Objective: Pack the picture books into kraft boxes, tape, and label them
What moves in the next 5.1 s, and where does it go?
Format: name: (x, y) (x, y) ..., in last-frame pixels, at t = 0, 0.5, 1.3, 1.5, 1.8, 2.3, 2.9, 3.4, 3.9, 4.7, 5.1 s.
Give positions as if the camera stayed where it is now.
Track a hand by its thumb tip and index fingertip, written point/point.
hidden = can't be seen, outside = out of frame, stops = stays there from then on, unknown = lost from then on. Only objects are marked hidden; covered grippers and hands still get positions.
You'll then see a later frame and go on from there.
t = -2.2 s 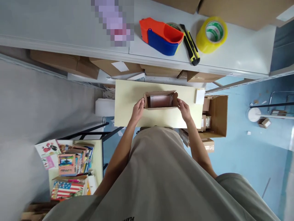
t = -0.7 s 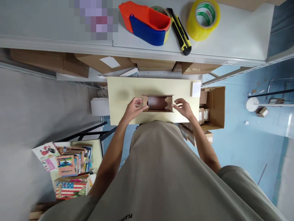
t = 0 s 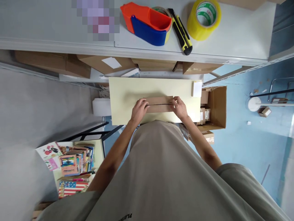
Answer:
orange and blue tape dispenser: (147, 25) (147, 25) (147, 25) (147, 25) (145, 22) (148, 95) (139, 109) (134, 119) (133, 119) (143, 108) (144, 108)
left hand: (149, 106)/(150, 104) (149, 104)/(150, 104) (147, 94)/(150, 90) (142, 59)/(147, 50) (138, 46)/(147, 33) (144, 109)/(144, 108) (138, 121)/(140, 120) (122, 114)/(129, 110) (125, 109)/(130, 109) (138, 101)/(140, 106) (143, 103)/(143, 106)
right hand: (171, 105)/(169, 101) (170, 107)/(167, 107) (169, 93)/(166, 88) (161, 54)/(158, 38) (151, 38)/(153, 29) (144, 107)/(149, 101) (137, 118)/(146, 113) (138, 127)/(147, 121) (136, 127)/(145, 120) (142, 109)/(157, 113) (144, 109)/(154, 112)

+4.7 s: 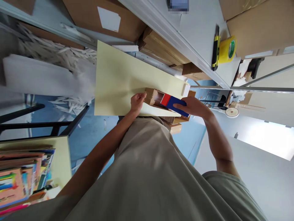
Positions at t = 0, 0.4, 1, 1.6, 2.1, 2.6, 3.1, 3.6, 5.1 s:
small kraft cardboard box: (158, 99) (158, 99) (159, 99) (165, 102) (165, 105) (164, 104) (165, 105) (166, 104) (165, 102)
orange and blue tape dispenser: (174, 104) (170, 103) (171, 102) (169, 105) (172, 102) (171, 101) (180, 107) (192, 110) (179, 108)
left hand: (147, 91)/(145, 97) (147, 94)/(146, 97) (149, 99)/(145, 91) (160, 103)/(157, 89) (156, 102)/(160, 95) (157, 103)/(158, 95) (156, 103)/(156, 98) (156, 104)/(155, 99) (156, 101)/(152, 96)
right hand: (171, 105)/(183, 110) (168, 104)/(176, 108) (170, 103)/(177, 108) (167, 106)/(174, 107) (170, 102)/(177, 106) (167, 102)/(174, 102) (178, 107)/(184, 108) (189, 111)/(192, 112) (179, 109)/(179, 109)

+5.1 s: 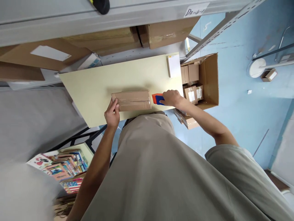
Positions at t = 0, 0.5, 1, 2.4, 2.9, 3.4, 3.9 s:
small kraft cardboard box: (131, 101) (134, 102) (136, 100) (117, 96) (104, 85) stops
orange and blue tape dispenser: (161, 99) (161, 94) (145, 94) (134, 97) (151, 104) (152, 111) (152, 101)
left hand: (119, 104)/(118, 99) (118, 105)/(117, 101) (120, 102)/(117, 103) (101, 109)/(93, 102) (136, 118)/(129, 110) (141, 120)/(141, 119) (130, 113)/(131, 114)
right hand: (161, 102)/(166, 99) (161, 97)/(167, 97) (140, 91)/(148, 98) (132, 100)/(135, 101) (152, 109)/(153, 103) (154, 115)/(153, 108) (154, 107)/(154, 97)

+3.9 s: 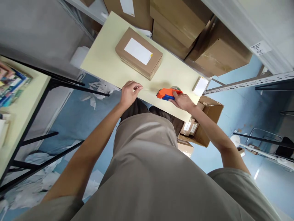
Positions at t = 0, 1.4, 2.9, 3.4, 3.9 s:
small kraft cardboard box: (139, 53) (139, 53) (139, 56) (130, 62) (131, 62)
orange and blue tape dispenser: (169, 95) (158, 92) (156, 78) hidden hidden
left hand: (143, 86)/(142, 89) (136, 59)/(130, 59) (142, 62)/(137, 54) (151, 61)/(140, 46) (148, 71)/(144, 50)
right hand: (168, 99)/(171, 93) (152, 87)/(159, 86) (167, 75)/(165, 73) unknown

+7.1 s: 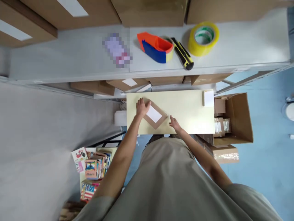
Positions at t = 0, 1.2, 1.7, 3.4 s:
small kraft cardboard box: (153, 114) (171, 117) (170, 119) (180, 113)
left hand: (150, 102)/(144, 99) (163, 115)/(160, 118) (163, 116)/(160, 117) (165, 122)/(166, 117)
right hand: (169, 114)/(167, 116) (184, 110)/(184, 119) (176, 119)/(179, 116) (190, 124)/(189, 117)

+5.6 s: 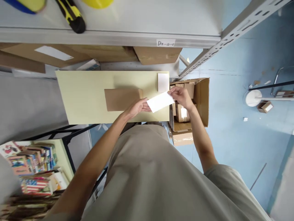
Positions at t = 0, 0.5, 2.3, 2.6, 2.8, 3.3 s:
white adhesive label: (160, 101) (146, 102) (81, 109) (95, 107) (96, 109) (94, 109)
left hand: (149, 97)/(153, 104) (132, 104)/(133, 105) (60, 106)/(58, 106) unknown

